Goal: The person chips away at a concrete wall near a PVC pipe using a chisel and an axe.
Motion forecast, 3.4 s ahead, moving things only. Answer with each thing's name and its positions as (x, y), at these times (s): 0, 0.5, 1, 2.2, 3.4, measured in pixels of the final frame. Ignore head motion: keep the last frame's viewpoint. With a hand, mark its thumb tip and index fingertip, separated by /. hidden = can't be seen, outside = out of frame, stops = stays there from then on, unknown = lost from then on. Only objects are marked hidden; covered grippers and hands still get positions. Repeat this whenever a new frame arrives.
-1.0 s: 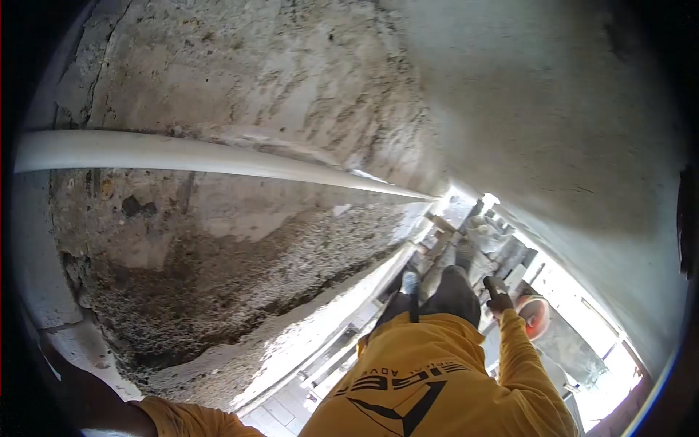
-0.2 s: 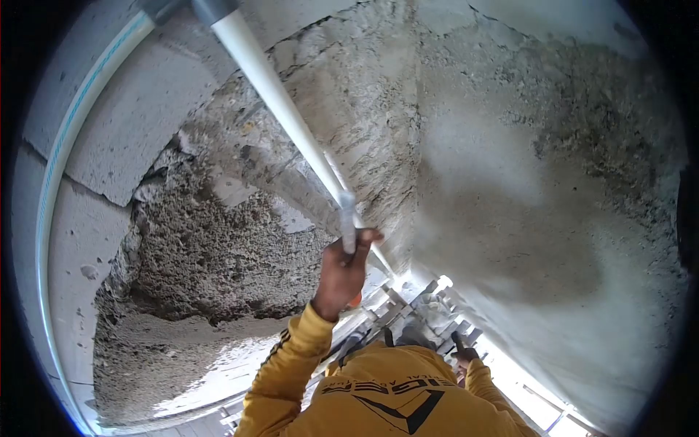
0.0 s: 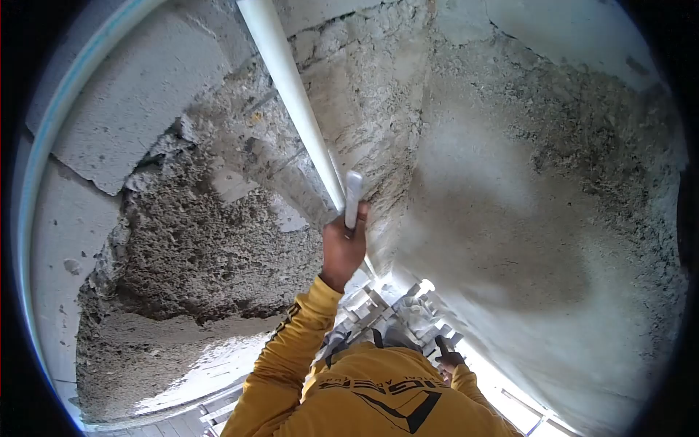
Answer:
steel chisel with orange grip: (351, 221) (343, 216) (337, 220) (353, 218) (350, 254)
small axe with dark head: (441, 346) (447, 355) (443, 356) (447, 367) (392, 410)
left hand: (364, 214)/(365, 209) (359, 203)/(363, 205) (353, 205)/(354, 207) (358, 217)/(356, 226) (370, 239)/(371, 246)
right hand: (435, 360)/(440, 345) (439, 368)/(443, 360) (435, 370)/(438, 374) (444, 367)/(446, 372) (378, 416)/(377, 423)

